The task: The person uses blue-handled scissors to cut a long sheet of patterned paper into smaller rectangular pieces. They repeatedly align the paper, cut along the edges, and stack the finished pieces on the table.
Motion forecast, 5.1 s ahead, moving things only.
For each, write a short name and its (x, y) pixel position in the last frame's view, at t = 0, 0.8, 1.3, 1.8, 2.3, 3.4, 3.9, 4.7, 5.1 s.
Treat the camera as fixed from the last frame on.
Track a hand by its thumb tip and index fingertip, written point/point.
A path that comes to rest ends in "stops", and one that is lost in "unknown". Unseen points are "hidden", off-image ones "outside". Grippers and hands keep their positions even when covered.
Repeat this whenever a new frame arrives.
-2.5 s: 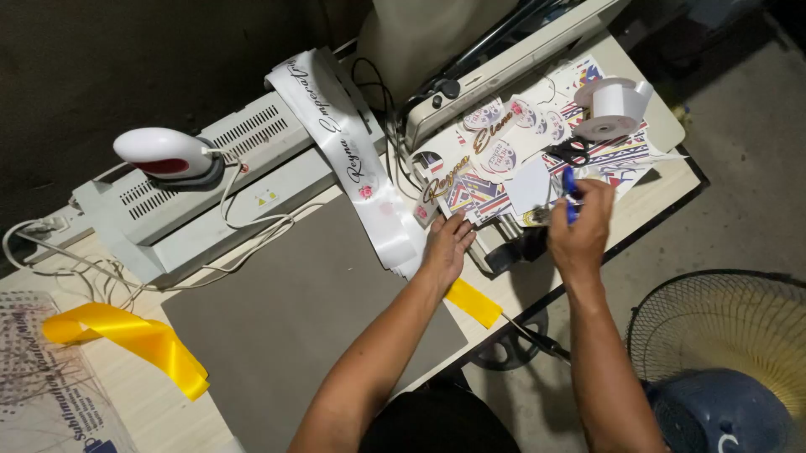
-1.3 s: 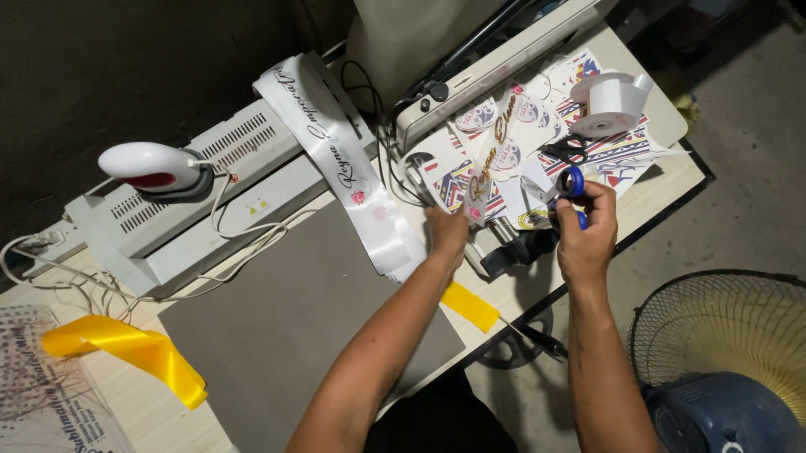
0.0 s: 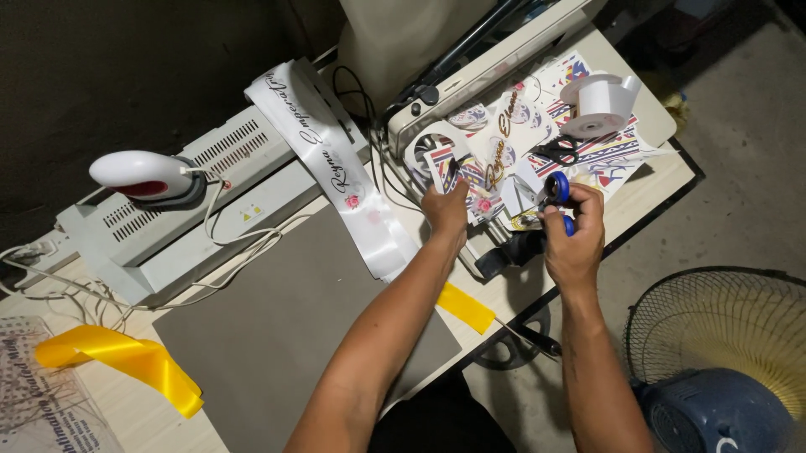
blue-handled scissors: (554, 201) (549, 207) (545, 210) (549, 201) (549, 203) (496, 256) (346, 307) (330, 347) (330, 347)
stack of zigzag-patterned paper strips: (461, 176) (459, 191) (461, 186) (433, 175) (422, 153) (334, 133) (263, 221) (299, 257) (289, 245)
left hand: (466, 181)/(461, 178) (453, 190)/(443, 188) (455, 179)/(451, 176) (429, 168)/(426, 165) (427, 147)/(424, 145) (218, 83)/(239, 99) (122, 174)/(166, 199) (150, 336)/(150, 309) (163, 321)/(166, 299)
right hand: (550, 207)/(560, 192) (546, 214)/(557, 197) (542, 218)/(554, 199) (550, 215)/(563, 199) (549, 216)/(562, 199) (525, 259)/(523, 244) (326, 348)/(321, 323) (366, 210)/(345, 208) (367, 193)/(348, 192)

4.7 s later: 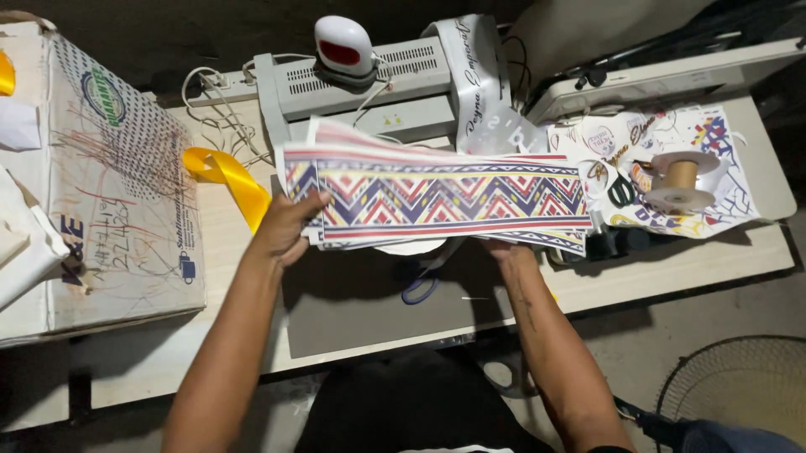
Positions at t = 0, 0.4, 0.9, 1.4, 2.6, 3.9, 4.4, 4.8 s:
stack of zigzag-patterned paper strips: (441, 199) (425, 191) (411, 207) (405, 210) (396, 224) (402, 225) (398, 220) (406, 219)
white square paper: (539, 231) (539, 231) (539, 231) (539, 231) (541, 232) (673, 170) stops
translucent film with white letters: (506, 133) (506, 133) (506, 133) (506, 133) (506, 133) (506, 133) (529, 148) (527, 154)
round printed heart-logo paper: (409, 247) (409, 247) (409, 247) (362, 239) (637, 151) stops
left hand: (328, 194)/(330, 177) (315, 198)/(319, 185) (325, 221)/(328, 216) (323, 221)/(326, 217) (305, 236)/(305, 229) (309, 240)/(309, 235) (307, 234)/(301, 227) (315, 232)/(287, 206)
right hand: (500, 191)/(479, 183) (501, 181)/(484, 174) (500, 209)/(515, 198) (370, 252)/(375, 244) (530, 252)/(562, 236) (709, 176)/(727, 170) (526, 227)/(541, 179) (544, 229)/(539, 188)

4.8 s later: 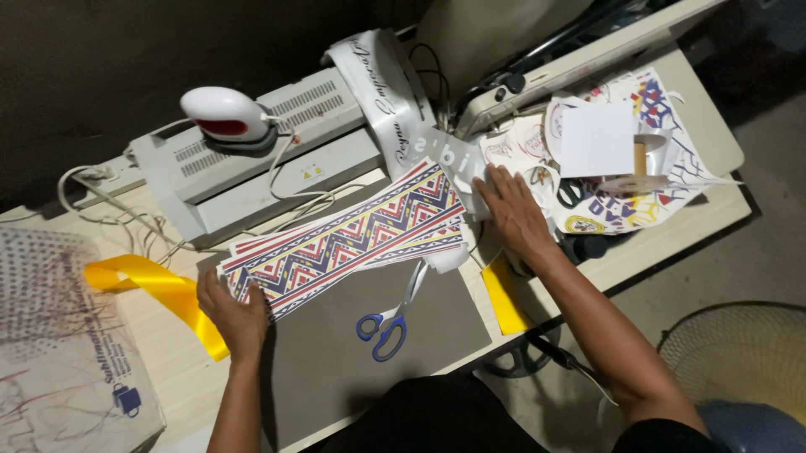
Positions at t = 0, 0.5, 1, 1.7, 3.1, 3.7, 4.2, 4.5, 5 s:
blue-handled scissors: (392, 323) (392, 323) (392, 323) (392, 323) (396, 303) (395, 305) (392, 306) (394, 302) (399, 300)
translucent film with white letters: (451, 159) (499, 184) (630, 86) (567, 120) stops
left hand: (254, 285)/(211, 269) (309, 278)/(292, 255) (323, 283)/(311, 261) (339, 295)/(328, 272) (397, 336)/(377, 296) (399, 336)/(380, 301) stops
right hand: (493, 217)/(478, 177) (553, 199)/(531, 170) (719, 73)/(702, 45) (539, 213)/(540, 176) (406, 323)/(412, 303) (394, 325)/(415, 303) (397, 329)/(413, 303) (400, 328)/(410, 298) (393, 319)/(415, 297)

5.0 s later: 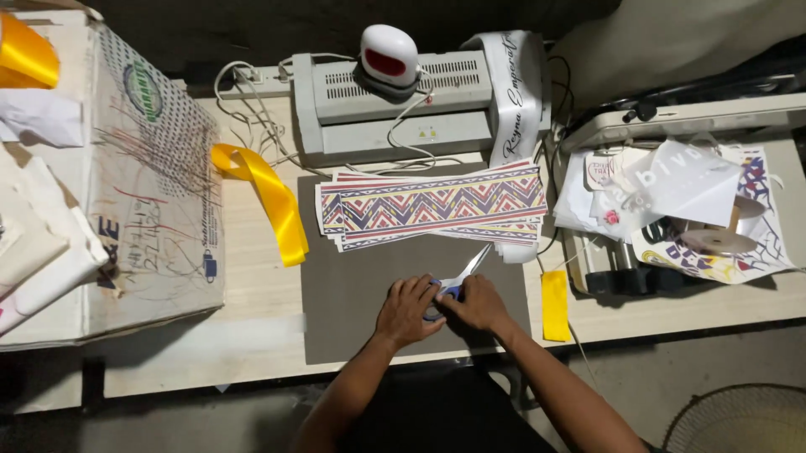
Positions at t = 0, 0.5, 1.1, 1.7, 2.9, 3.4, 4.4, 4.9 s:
single zigzag-patterned paper strip: hidden hidden (432, 198) (440, 226) (337, 171) (335, 193) (343, 164) (346, 163)
left hand: (441, 322)/(435, 284) (428, 314)/(431, 287) (358, 216)/(345, 189) (365, 257)/(363, 258) (366, 276)/(377, 274) (360, 286)/(376, 290) (365, 266)/(384, 270) (367, 265)/(385, 269)
right hand: (439, 303)/(462, 293) (444, 280)/(464, 286) (444, 289)/(463, 281) (446, 240)/(427, 241) (450, 276)/(457, 271) (415, 143)/(416, 101) (373, 80)/(370, 57) (374, 84)/(366, 60)

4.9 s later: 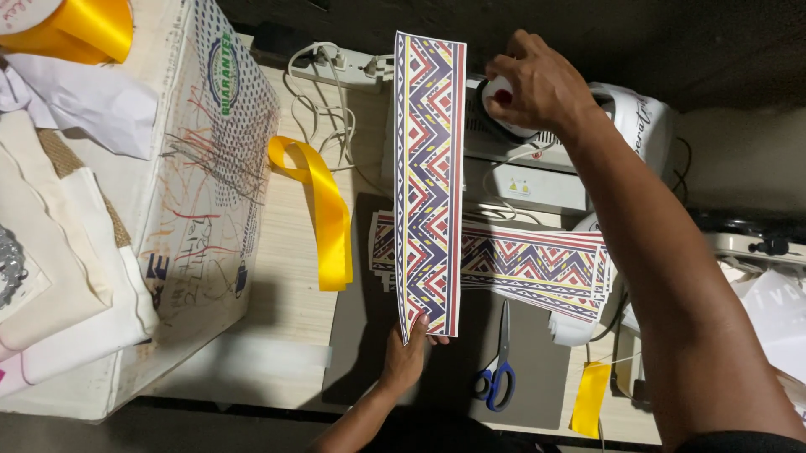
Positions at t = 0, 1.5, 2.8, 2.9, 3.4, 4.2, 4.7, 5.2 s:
blue-handled scissors: (500, 367) (508, 355) (491, 445) (493, 443) (499, 449) (502, 452) (501, 448) (515, 448)
single zigzag-patterned paper strip: (429, 185) (424, 175) (456, 205) (463, 203) (474, 216) (485, 212) (481, 223) (502, 234)
left hand: (425, 314)/(440, 319) (425, 313)/(437, 317) (447, 345)/(448, 328) (448, 341)/(449, 330) (457, 355)/(460, 333) (461, 352)/(463, 339) (466, 359)/(472, 348) (473, 376)/(477, 365)
right hand: (496, 105)/(496, 72) (498, 345)/(505, 341) (451, 439)/(461, 417) (452, 435)/(463, 414) (456, 433)/(466, 414) (461, 425)/(467, 426) (463, 421)/(469, 423) (471, 421)/(474, 411)

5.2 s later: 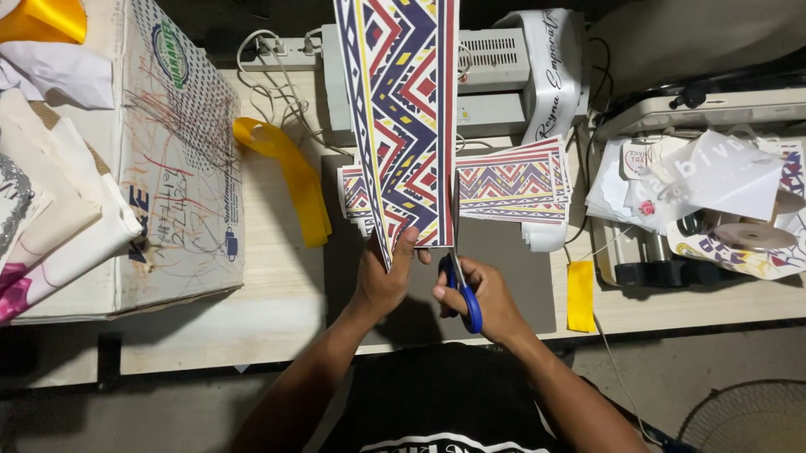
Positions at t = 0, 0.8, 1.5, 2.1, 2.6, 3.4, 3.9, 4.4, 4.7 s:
blue-handled scissors: (458, 273) (459, 271) (466, 267) (476, 256) (475, 254) (483, 245) (487, 239) (491, 236) (503, 229)
single zigzag-patterned paper strip: (402, 103) (405, 107) (419, 111) (444, 112) (441, 111) (441, 115) (453, 122) (453, 126) (466, 135)
left hand: (414, 229)/(423, 230) (415, 238)/(424, 243) (421, 250)/(427, 255) (430, 263)/(437, 263) (431, 264)/(436, 263) (434, 279)/(440, 277) (436, 284)/(439, 286) (438, 290)/(441, 292) (441, 299)/(443, 301)
right hand: (436, 289)/(441, 286) (437, 285)/(444, 289) (439, 275)/(440, 278) (448, 263)/(443, 250) (447, 260)/(444, 258) (452, 250)/(449, 244) (457, 246)/(453, 237) (461, 240)/(456, 235) (472, 232)/(465, 224)

